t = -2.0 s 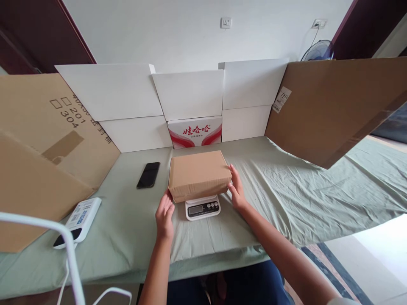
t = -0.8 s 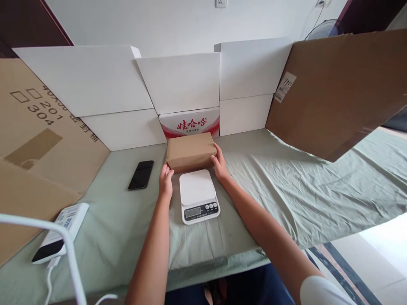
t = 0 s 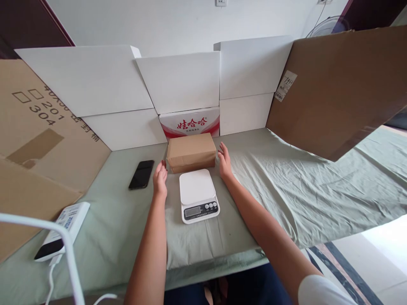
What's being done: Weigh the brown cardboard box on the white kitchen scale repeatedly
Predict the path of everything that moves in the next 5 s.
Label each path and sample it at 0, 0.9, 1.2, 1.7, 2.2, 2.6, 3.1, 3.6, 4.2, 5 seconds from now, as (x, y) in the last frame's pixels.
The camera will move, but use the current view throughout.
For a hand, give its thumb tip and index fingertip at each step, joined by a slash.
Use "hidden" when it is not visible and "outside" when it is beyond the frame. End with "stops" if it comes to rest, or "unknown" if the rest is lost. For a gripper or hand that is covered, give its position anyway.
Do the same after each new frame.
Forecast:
small brown cardboard box: (191, 152) (195, 160) (193, 171) (193, 174) (193, 174) (193, 174) (193, 174) (193, 174) (194, 174) (188, 152)
left hand: (164, 167)/(163, 160) (167, 188)/(165, 176) (162, 203)/(159, 188) stops
right hand: (219, 152)/(221, 143) (218, 173)/(225, 151) (220, 187)/(225, 163) (222, 184)/(224, 163) (223, 185)/(224, 162) (223, 184)/(223, 163) (223, 184)/(223, 163) (223, 183)/(225, 161) (227, 181)/(227, 161) (210, 156)/(211, 144)

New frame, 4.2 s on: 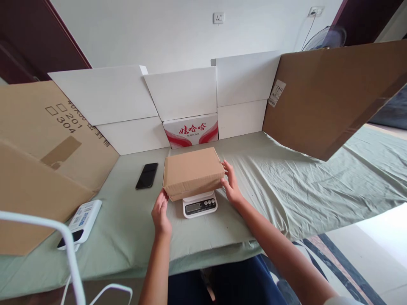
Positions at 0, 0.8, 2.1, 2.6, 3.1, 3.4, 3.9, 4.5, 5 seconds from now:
small brown cardboard box: (193, 173) (188, 155) (190, 155) stops
right hand: (222, 178)/(223, 161) (208, 158)/(209, 147) (216, 156)/(217, 147) (215, 156)/(214, 148) (214, 156)/(213, 149) (213, 157)/(212, 148) (209, 158)/(211, 147) (203, 162)/(212, 147) (206, 162)/(216, 145)

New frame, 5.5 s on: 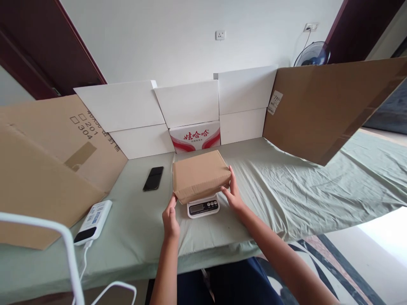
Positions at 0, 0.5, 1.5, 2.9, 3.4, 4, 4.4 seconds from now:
small brown cardboard box: (200, 175) (199, 176) (199, 176) (199, 176) (197, 160) stops
left hand: (171, 206)/(175, 193) (171, 203)/(172, 191) (171, 203)/(172, 190) (169, 204)/(170, 189) (167, 183)/(170, 172) (172, 171)/(176, 167) (157, 172)/(164, 166)

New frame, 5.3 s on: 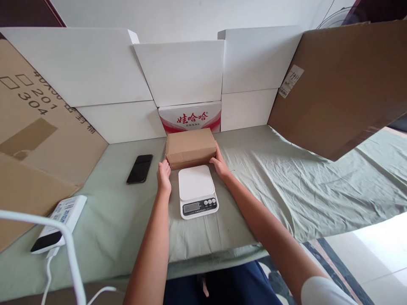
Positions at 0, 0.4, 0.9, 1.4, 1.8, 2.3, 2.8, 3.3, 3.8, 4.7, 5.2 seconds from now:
small brown cardboard box: (191, 148) (189, 143) (193, 168) (194, 170) (195, 171) (195, 170) (195, 170) (188, 144) (189, 147) (191, 162) (193, 168)
left hand: (156, 162)/(166, 156) (155, 168)/(162, 157) (153, 213)/(157, 189) (155, 209)/(160, 188) (149, 210)/(155, 187) (152, 209)/(160, 187) (153, 208)/(162, 187) (159, 158)/(167, 153) (137, 165)/(148, 156) (150, 203)/(157, 183) (151, 208)/(160, 188)
right hand: (209, 161)/(212, 140) (208, 159)/(215, 138) (221, 190)/(228, 163) (220, 187)/(227, 162) (229, 183)/(237, 160) (224, 185)/(230, 162) (223, 184)/(229, 161) (208, 153)/(214, 137) (223, 150)/(230, 139) (217, 181)/(224, 156) (220, 187)/(226, 162)

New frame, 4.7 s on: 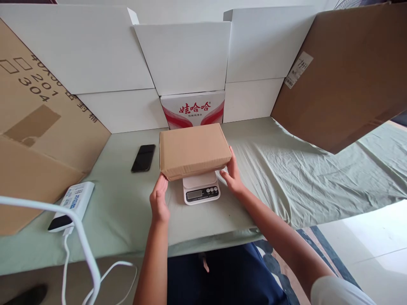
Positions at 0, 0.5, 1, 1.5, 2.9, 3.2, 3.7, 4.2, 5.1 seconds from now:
small brown cardboard box: (195, 151) (196, 158) (197, 159) (198, 158) (193, 138) (193, 138) (193, 138) (192, 138) (197, 160)
right hand: (220, 169)/(227, 147) (222, 175)/(229, 152) (231, 170)/(236, 150) (227, 171)/(231, 150) (216, 144)/(222, 130) (226, 141)/(233, 131) (223, 142)/(228, 131) (212, 144)/(214, 131) (226, 171)/(229, 151)

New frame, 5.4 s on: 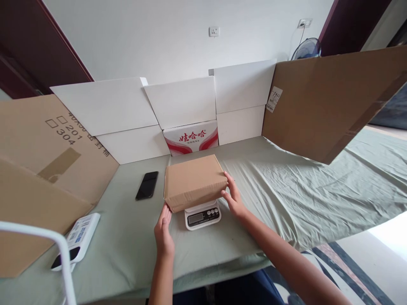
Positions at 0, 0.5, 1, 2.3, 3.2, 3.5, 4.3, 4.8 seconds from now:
small brown cardboard box: (195, 182) (194, 182) (194, 182) (193, 163) (193, 165) (197, 179) (197, 182) (194, 173)
left hand: (164, 215)/(166, 201) (150, 220)/(148, 203) (157, 215)/(162, 201) (164, 178)/(169, 174) (167, 191)/(166, 181) (169, 211)/(169, 198) (164, 211)/(163, 197) (162, 203)/(164, 191)
right hand: (222, 190)/(223, 172) (231, 184)/(236, 168) (229, 183)/(230, 168) (213, 164)/(216, 153) (215, 175)/(222, 156) (219, 190)/(228, 167) (225, 186)/(231, 166) (219, 183)/(224, 163)

